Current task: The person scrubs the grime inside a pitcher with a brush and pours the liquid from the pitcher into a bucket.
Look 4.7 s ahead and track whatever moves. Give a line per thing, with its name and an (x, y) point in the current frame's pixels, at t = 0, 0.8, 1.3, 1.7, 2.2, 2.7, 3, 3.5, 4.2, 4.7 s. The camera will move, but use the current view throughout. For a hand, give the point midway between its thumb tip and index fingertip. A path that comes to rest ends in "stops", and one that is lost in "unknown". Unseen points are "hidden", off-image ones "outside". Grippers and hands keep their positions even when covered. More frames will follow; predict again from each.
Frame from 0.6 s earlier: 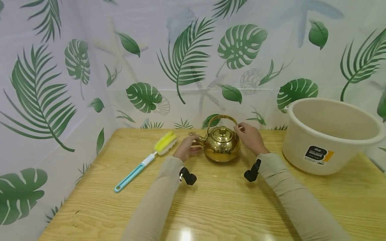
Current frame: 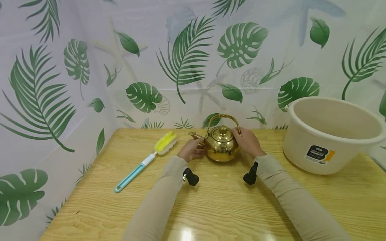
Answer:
golden metal teapot: (222, 147) (224, 151) (224, 164) (225, 167) stops
golden teapot lid: (222, 135) (224, 139) (225, 150) (225, 155) stops
left hand: (209, 137) (210, 142) (210, 153) (211, 158) (200, 151) (204, 141) (211, 143) stops
right hand: (235, 131) (239, 136) (238, 146) (238, 149) (241, 150) (245, 134) (239, 132) (225, 146) (224, 151) (224, 150)

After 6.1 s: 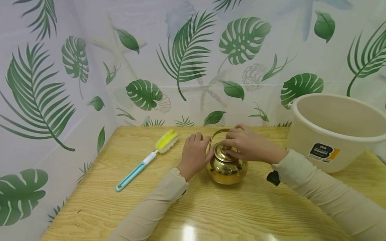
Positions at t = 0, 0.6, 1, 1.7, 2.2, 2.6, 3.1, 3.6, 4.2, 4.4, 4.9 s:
golden teapot lid: (226, 153) (227, 149) (234, 142) (247, 135) (252, 134) (259, 136) (259, 142) (259, 148) stops
right hand: (227, 147) (229, 143) (236, 137) (247, 131) (252, 129) (257, 132) (259, 138) (258, 143) stops

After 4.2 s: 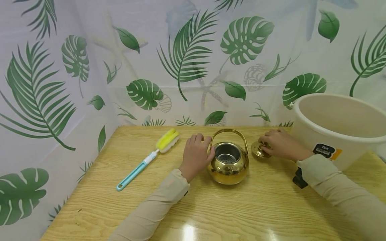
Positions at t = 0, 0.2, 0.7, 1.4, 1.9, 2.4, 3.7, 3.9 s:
right hand: (261, 144) (261, 144) (261, 144) (262, 144) (261, 145) (261, 144) (240, 150) (235, 157)

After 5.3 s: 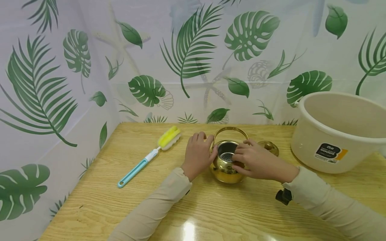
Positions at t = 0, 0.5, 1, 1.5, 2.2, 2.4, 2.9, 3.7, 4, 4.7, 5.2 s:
steel tea strainer basket: (227, 152) (227, 152) (228, 151) (228, 151) (229, 150) (228, 150) (229, 149) (231, 144) (235, 143) (247, 141) (263, 144)
right hand: (236, 162) (236, 160) (237, 158) (237, 157) (239, 154) (239, 154) (238, 153) (241, 147) (245, 146) (254, 147) (269, 150)

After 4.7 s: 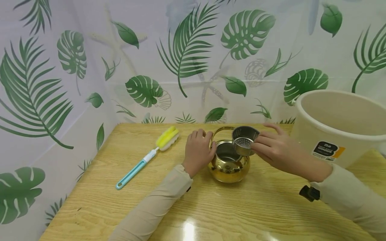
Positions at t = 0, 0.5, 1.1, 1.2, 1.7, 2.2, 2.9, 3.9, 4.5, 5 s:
steel tea strainer basket: (245, 141) (261, 142) (280, 137) (282, 138) (286, 146) (286, 156) (288, 156) stops
right hand: (252, 146) (267, 149) (280, 152) (281, 153) (287, 158) (288, 162) (289, 163) (286, 163) (269, 146) (246, 133)

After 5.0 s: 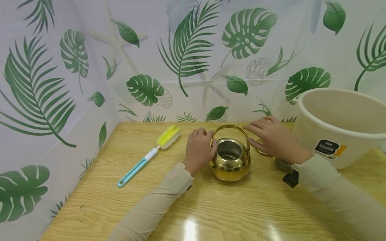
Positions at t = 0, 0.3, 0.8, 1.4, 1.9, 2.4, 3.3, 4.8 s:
yellow sponge brush with blue handle: (150, 155) (150, 155) (150, 155) (150, 155) (150, 155) (156, 149) (144, 148) (147, 96)
left hand: (218, 136) (217, 136) (217, 137) (217, 137) (217, 139) (169, 141) (148, 152) (148, 95)
right hand: (246, 132) (242, 129) (242, 129) (246, 131) (250, 142) stops

